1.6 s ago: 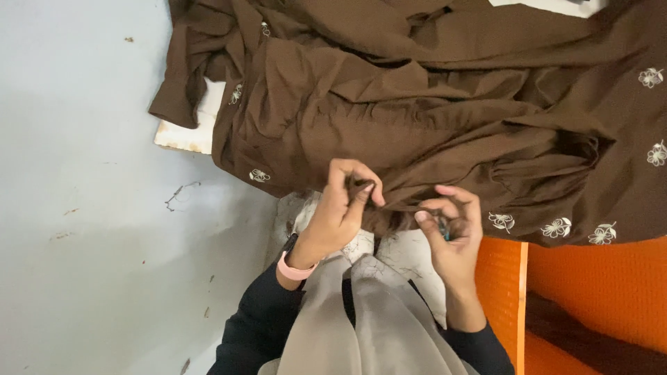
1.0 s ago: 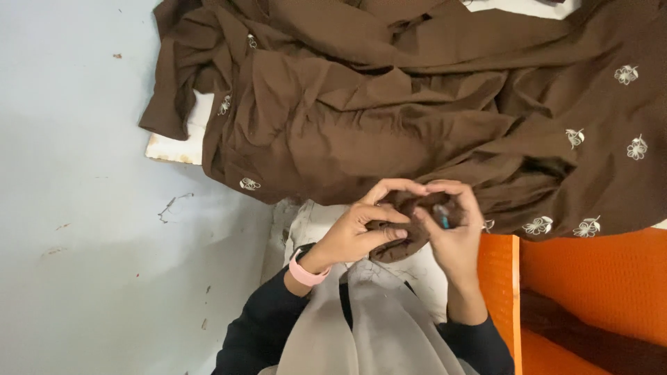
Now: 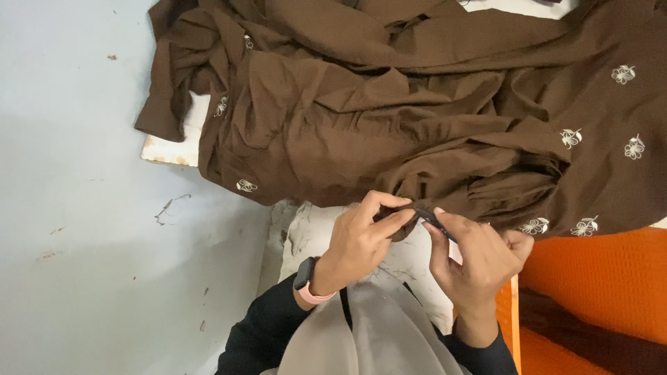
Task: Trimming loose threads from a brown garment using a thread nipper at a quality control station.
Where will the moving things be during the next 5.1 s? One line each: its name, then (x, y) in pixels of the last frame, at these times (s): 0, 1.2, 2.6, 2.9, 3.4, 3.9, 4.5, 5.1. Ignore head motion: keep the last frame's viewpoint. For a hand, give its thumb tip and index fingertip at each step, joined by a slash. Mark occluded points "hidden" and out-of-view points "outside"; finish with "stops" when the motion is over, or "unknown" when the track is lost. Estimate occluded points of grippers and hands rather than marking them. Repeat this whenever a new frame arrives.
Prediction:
black and teal thread nipper: (437, 223) (455, 227) (430, 206) (442, 213) (409, 283) (381, 300) (398, 293) (409, 276)
left hand: (379, 220)/(408, 213) (407, 207)/(408, 210) (305, 214)/(312, 170) (364, 248)/(345, 193) (327, 212)/(313, 197) (384, 239)/(382, 236) (392, 250)/(396, 241) (375, 256)/(387, 251)
right hand: (434, 216)/(440, 213) (438, 224)/(444, 221) (385, 195)/(408, 184) (404, 197)/(420, 201) (412, 232)/(404, 227) (388, 258)/(382, 263) (418, 261)/(415, 265) (408, 246)/(392, 232)

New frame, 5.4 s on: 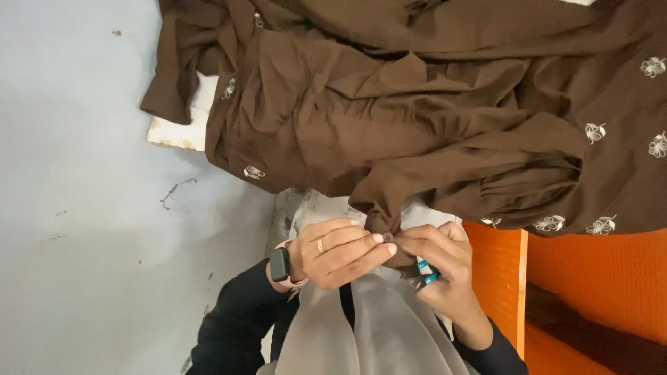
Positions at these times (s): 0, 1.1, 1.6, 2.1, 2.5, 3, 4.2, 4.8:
black and teal thread nipper: (426, 274) (449, 277) (456, 272) (467, 278) (448, 261) (451, 268) (487, 268) (438, 258)
left hand: (383, 247)/(390, 245) (396, 275)/(399, 261) (390, 245)/(381, 250) (398, 243)/(395, 216) (399, 241)/(399, 211) (390, 231)/(374, 185) (387, 223)/(386, 190) (398, 245)/(406, 216)
right hand: (397, 247)/(393, 245) (437, 241)/(432, 241) (420, 252)/(430, 241) (455, 245)/(444, 247) (426, 230)/(428, 221) (426, 225)/(428, 218) (465, 226)/(469, 231) (430, 221)/(425, 223)

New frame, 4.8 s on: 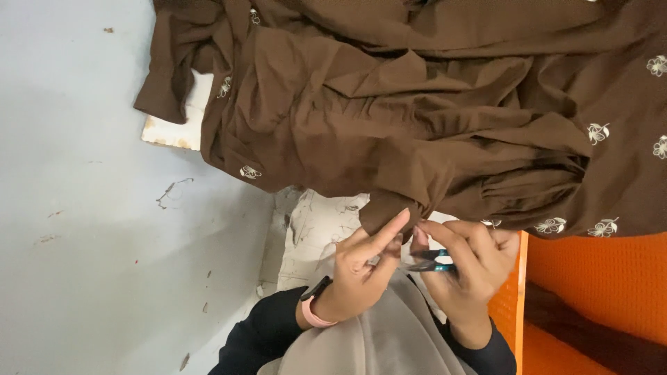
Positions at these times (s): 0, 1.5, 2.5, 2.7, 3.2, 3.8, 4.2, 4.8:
black and teal thread nipper: (434, 261) (438, 231) (460, 240) (477, 225) (452, 232) (440, 242) (466, 240) (433, 267)
left hand: (394, 247)/(401, 218) (393, 239)/(380, 189) (401, 244)/(345, 181) (397, 238)/(358, 173) (393, 235)/(336, 173) (395, 236)/(341, 172) (400, 246)/(350, 188) (405, 243)/(353, 187)
right hand: (425, 223)/(421, 226) (425, 225)/(431, 226) (433, 234)/(435, 231) (445, 217)/(441, 227) (437, 233)/(455, 217) (423, 241)/(432, 233) (436, 231)/(446, 210) (433, 239)/(423, 230)

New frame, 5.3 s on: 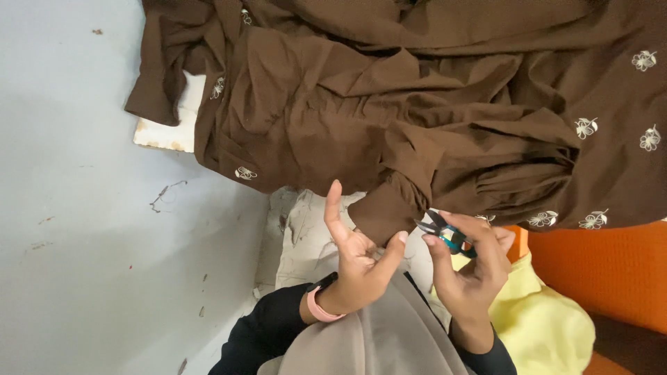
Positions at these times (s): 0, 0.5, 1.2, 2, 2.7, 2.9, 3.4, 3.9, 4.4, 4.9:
black and teal thread nipper: (446, 233) (440, 231) (472, 237) (459, 265) (574, 231) (526, 186) (530, 190) (529, 193) (533, 195) (407, 213)
left hand: (401, 236)/(340, 183) (387, 237)/(393, 243) (394, 226)/(358, 175) (388, 273)/(371, 199) (278, 156)/(278, 137) (324, 124)/(311, 113) (254, 85)/(257, 87) (370, 96)/(364, 75) (195, 111)/(201, 121) (356, 219)/(350, 195)
right hand: (428, 232)/(442, 224) (431, 227)/(436, 227) (438, 222)/(443, 220) (429, 275)/(438, 230) (550, 197)/(561, 188) (518, 167)/(519, 161) (519, 164)/(520, 160) (521, 164)/(521, 161) (524, 165)/(522, 164) (394, 202)/(399, 184)

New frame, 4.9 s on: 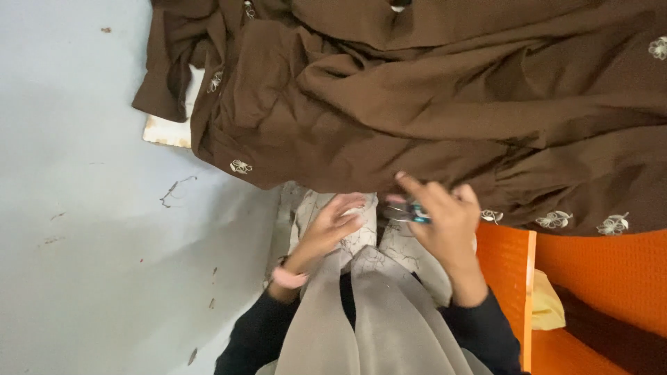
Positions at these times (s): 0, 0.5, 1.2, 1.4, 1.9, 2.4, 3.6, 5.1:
brown garment with white flower embroidery: (422, 96) (414, 96) (436, 87) (442, 79) (429, 84) (428, 86) (421, 87) (419, 90)
black and teal thread nipper: (413, 213) (442, 261) (465, 259) (481, 248) (472, 234) (446, 239) (428, 243) (424, 264)
left hand: (361, 218)/(355, 193) (379, 201)/(392, 188) (406, 170)/(370, 173) (412, 99)/(373, 45) (386, 177)/(358, 125) (400, 192)/(378, 140) (399, 188)/(373, 140) (396, 191)/(359, 134)
right hand: (400, 202)/(404, 183) (422, 231)/(425, 222) (441, 231)/(456, 224) (454, 223)/(482, 209) (453, 224)/(466, 213) (418, 212)/(428, 199) (414, 217)/(414, 219) (411, 246)/(413, 242)

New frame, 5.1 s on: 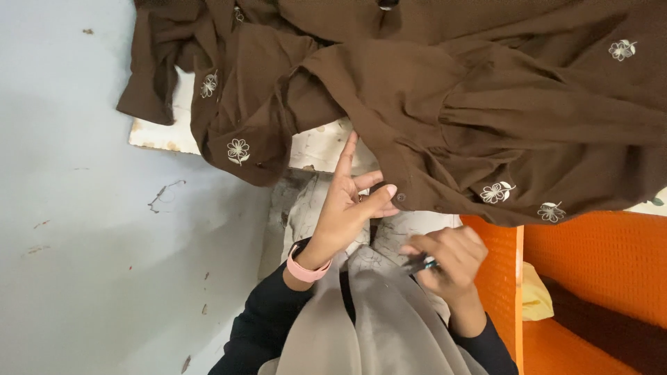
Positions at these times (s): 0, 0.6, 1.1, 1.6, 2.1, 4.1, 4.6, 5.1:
brown garment with white flower embroidery: (412, 92) (412, 92) (413, 92) (412, 92) (412, 92) (363, 121) outside (435, 66)
black and teal thread nipper: (420, 262) (449, 232) (431, 223) (436, 252) (433, 221) (495, 258) (599, 235) (656, 223)
left hand: (391, 191)/(353, 136) (396, 201)/(354, 137) (406, 207)/(369, 143) (408, 209)/(377, 154) (404, 206)/(385, 156) (198, 83)/(139, 31) outside (323, 126)/(301, 79)
right hand: (407, 245)/(409, 241) (428, 226)/(447, 214) (424, 222)/(434, 218) (441, 220)/(434, 225) (440, 219)/(443, 215) (475, 308)/(469, 262) unknown

